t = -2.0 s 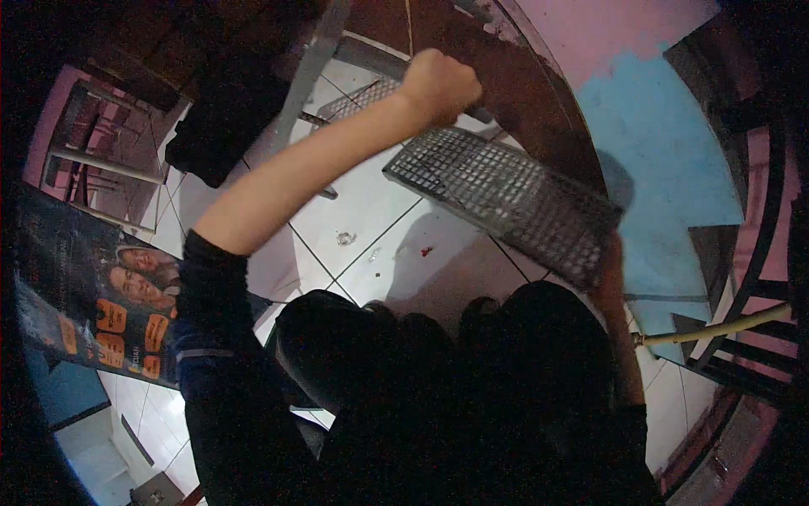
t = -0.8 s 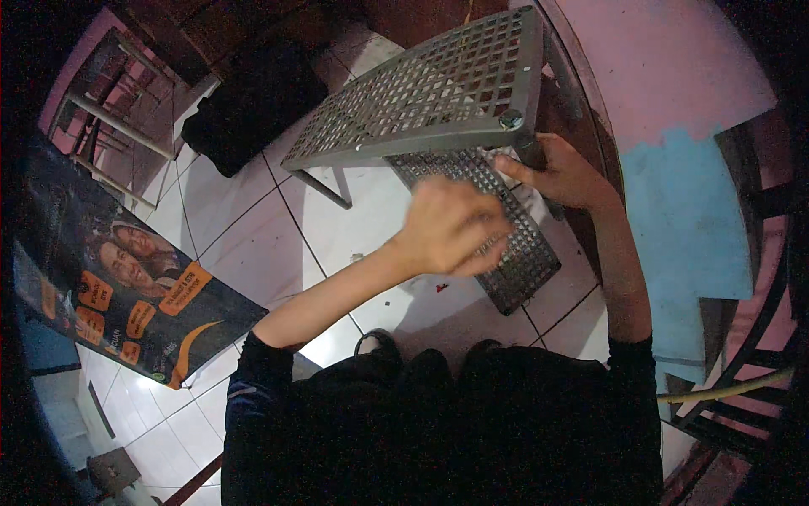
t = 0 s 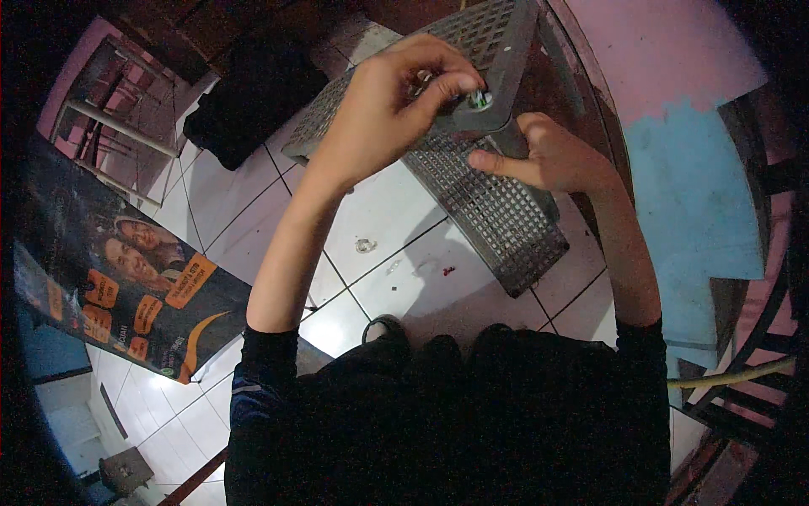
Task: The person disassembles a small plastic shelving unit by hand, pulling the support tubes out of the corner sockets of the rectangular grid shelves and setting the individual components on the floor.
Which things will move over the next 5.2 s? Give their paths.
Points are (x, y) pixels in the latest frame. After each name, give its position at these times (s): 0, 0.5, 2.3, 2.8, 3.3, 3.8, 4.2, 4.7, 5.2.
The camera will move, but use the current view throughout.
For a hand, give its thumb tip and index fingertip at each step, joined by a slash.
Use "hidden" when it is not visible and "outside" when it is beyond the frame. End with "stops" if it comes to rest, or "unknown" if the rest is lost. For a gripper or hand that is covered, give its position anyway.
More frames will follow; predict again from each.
gray plastic grid shelf: (436, 70) (428, 58) (333, 52) (322, 81) (341, 85) (307, 108) (315, 106) (324, 119) (342, 97)
gray support tube: (533, 175) (535, 154) (323, 149) (331, 174) (347, 175) (402, 190) (423, 245) (416, 255) (416, 255)
gray support tube: (559, 61) (553, 56) (461, 33) (429, 34) (442, 45) (413, 55) (357, 52) (360, 85) (377, 110)
small shiny greenish cap: (479, 100) (362, 216) hidden hidden hidden hidden hidden hidden hidden
left hand: (467, 82)/(464, 81) (418, 150)/(414, 114) (298, 73)/(287, 55) (285, 109)/(276, 97) (297, 122)/(288, 108) (259, 140)/(255, 130) (272, 149)/(264, 138) (307, 166)/(294, 140) (335, 132)/(303, 103)
right hand: (480, 164)/(498, 149) (478, 129)/(493, 119) (295, 152)/(306, 143) (312, 177)/(316, 168) (326, 175)/(331, 167) (364, 192)/(369, 185) (408, 243)/(415, 213) (342, 99)/(358, 52) (348, 129)/(377, 137)

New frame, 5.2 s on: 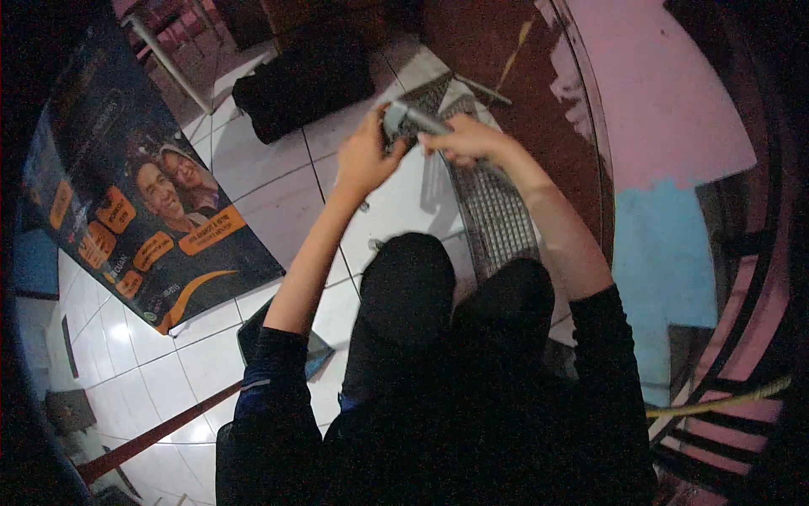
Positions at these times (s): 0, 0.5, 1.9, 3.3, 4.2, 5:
gray plastic grid shelf: (420, 111) (424, 114) (391, 170) (437, 171) (431, 172) (466, 185)
gray support tube: (442, 130) (448, 151) (452, 285) stops
gray support tube: (484, 91) (482, 92) (549, 196) (534, 232) (483, 255) (465, 270)
gray support tube: hidden hidden (504, 221) (510, 242) (520, 228) (523, 261)
left hand: (404, 136)/(384, 104) (405, 143)/(401, 118) (265, 149)/(253, 128) (504, 173)/(503, 162) (503, 161)/(500, 152) (513, 183)/(495, 158)
right hand: (420, 138)/(436, 151) (437, 157)/(452, 153) (527, 181)/(539, 189) (528, 200)/(523, 223) (477, 262)/(485, 261) (525, 222)/(525, 239)

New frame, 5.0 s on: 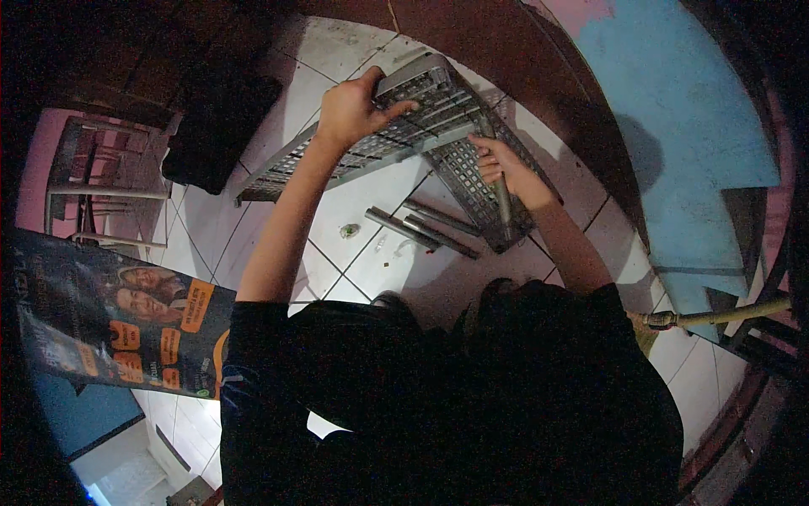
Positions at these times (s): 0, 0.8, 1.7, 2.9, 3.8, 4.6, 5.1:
gray plastic grid shelf: (360, 137) (377, 129) (377, 113) (346, 141) (326, 186) (315, 170) (337, 155)
gray plastic grid shelf: (480, 164) (480, 164) (480, 164) (480, 164) (480, 164) (480, 164) (465, 144)
gray support tube: (497, 177) (496, 159) (500, 154) (549, 271) stops
left hand: (413, 100)/(378, 86) (419, 99)/(388, 88) (407, 79)/(370, 73) (331, 163)/(333, 152) (305, 225)/(314, 220) (301, 189)/(286, 190) (299, 173)/(295, 170)
right hand: (477, 130)/(488, 150) (479, 138)/(479, 145) (481, 107)/(496, 120) (515, 157)/(514, 140) (508, 121)/(510, 115) (535, 138)/(544, 135) (519, 148)/(527, 151)

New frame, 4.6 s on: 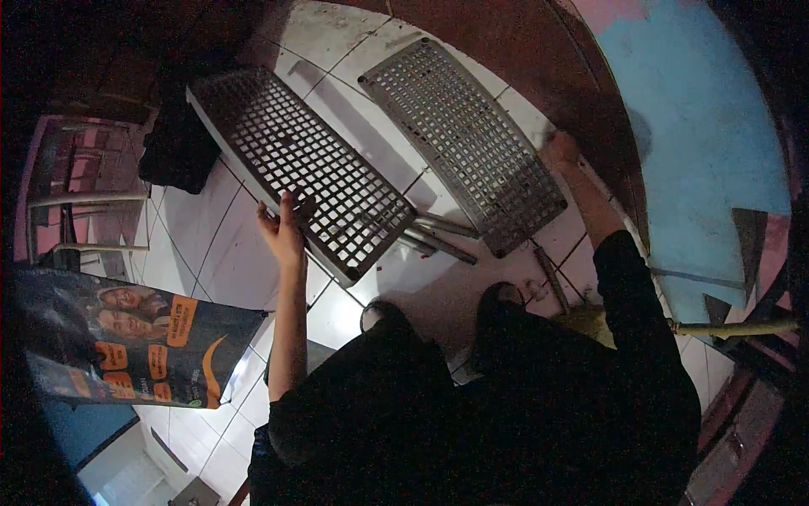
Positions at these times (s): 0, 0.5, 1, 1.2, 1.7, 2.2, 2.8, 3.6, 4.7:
gray plastic grid shelf: (301, 171) (326, 154) (316, 169) (305, 169) (300, 166) (305, 175) (291, 151) (336, 118) (377, 137)
gray plastic grid shelf: (465, 142) (468, 142) (465, 126) (455, 113) (436, 109) (439, 110) (439, 123) (437, 118) (400, 126)
left hand: (285, 193)/(269, 193) (282, 178)/(278, 172) (270, 186)/(269, 180) (265, 188)/(261, 183) (277, 183)/(265, 179) (276, 184)/(264, 182) (275, 151)/(252, 150) (326, 109)/(305, 109) (308, 159)/(334, 150)
right hand: (539, 133)/(548, 131) (521, 142)/(528, 145) (505, 121)/(522, 103) (501, 114)/(513, 94) (473, 129)/(490, 113) (482, 125)/(494, 101) (476, 127)/(481, 97) (480, 133)/(490, 102) (482, 105)/(476, 107)

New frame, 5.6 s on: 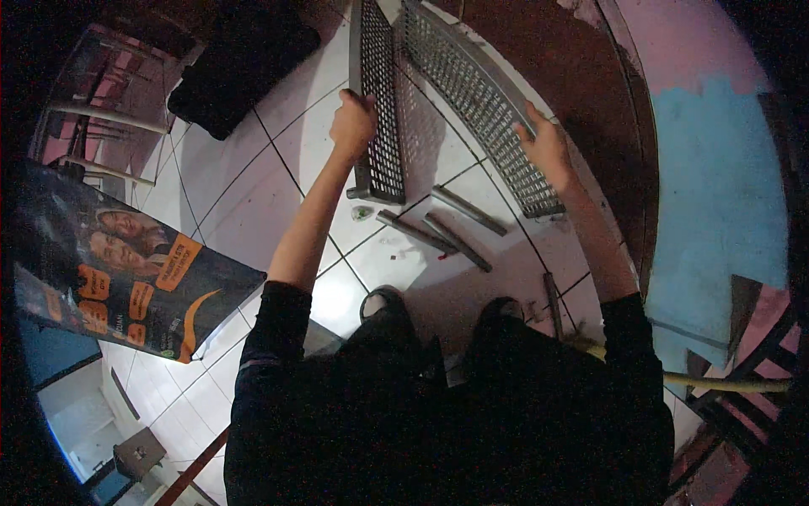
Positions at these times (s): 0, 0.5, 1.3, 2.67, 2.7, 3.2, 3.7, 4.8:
gray plastic grid shelf: (377, 101) (375, 103) (374, 102) (426, 113) (428, 114) (440, 122) (439, 128) (463, 60)
gray plastic grid shelf: (487, 108) (508, 107) (491, 103) (453, 109) (455, 112) (437, 112) (439, 121) (466, 56)
left hand: (372, 93)/(350, 98) (370, 81)/(346, 81) (369, 85)/(347, 86) (356, 120)/(380, 116) (357, 122)/(380, 117) (386, 139)/(384, 126) (385, 144)/(387, 133) (422, 102)/(392, 53)
right hand: (516, 120)/(526, 98) (533, 111)/(546, 89) (517, 114)/(530, 86) (526, 112)/(525, 108) (523, 112)/(523, 111) (513, 128)/(512, 122) (519, 129)/(518, 123) (530, 95)/(551, 73)

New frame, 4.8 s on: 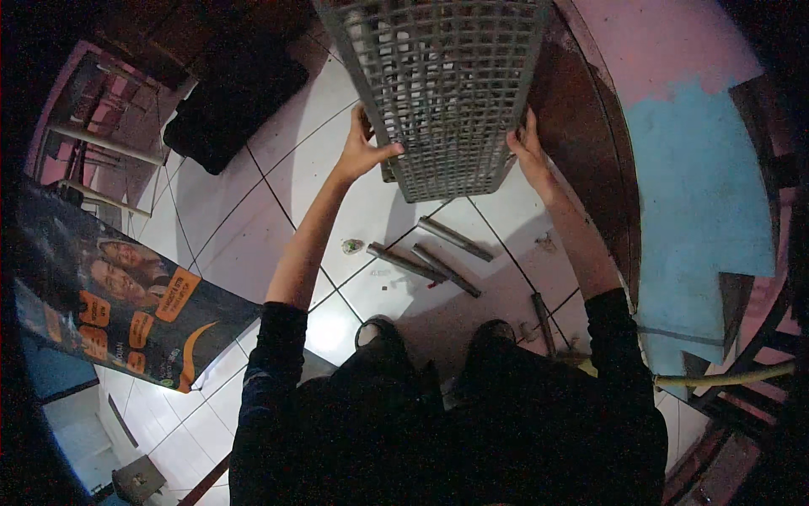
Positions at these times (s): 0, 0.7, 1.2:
gray plastic grid shelf: (442, 95) (446, 93) (435, 78)
left hand: (405, 139)/(376, 92) (409, 119)/(382, 79) (408, 100)/(396, 95)
right hand: (507, 124)/(527, 100) (535, 110)/(517, 96) (573, 256)/(584, 238)

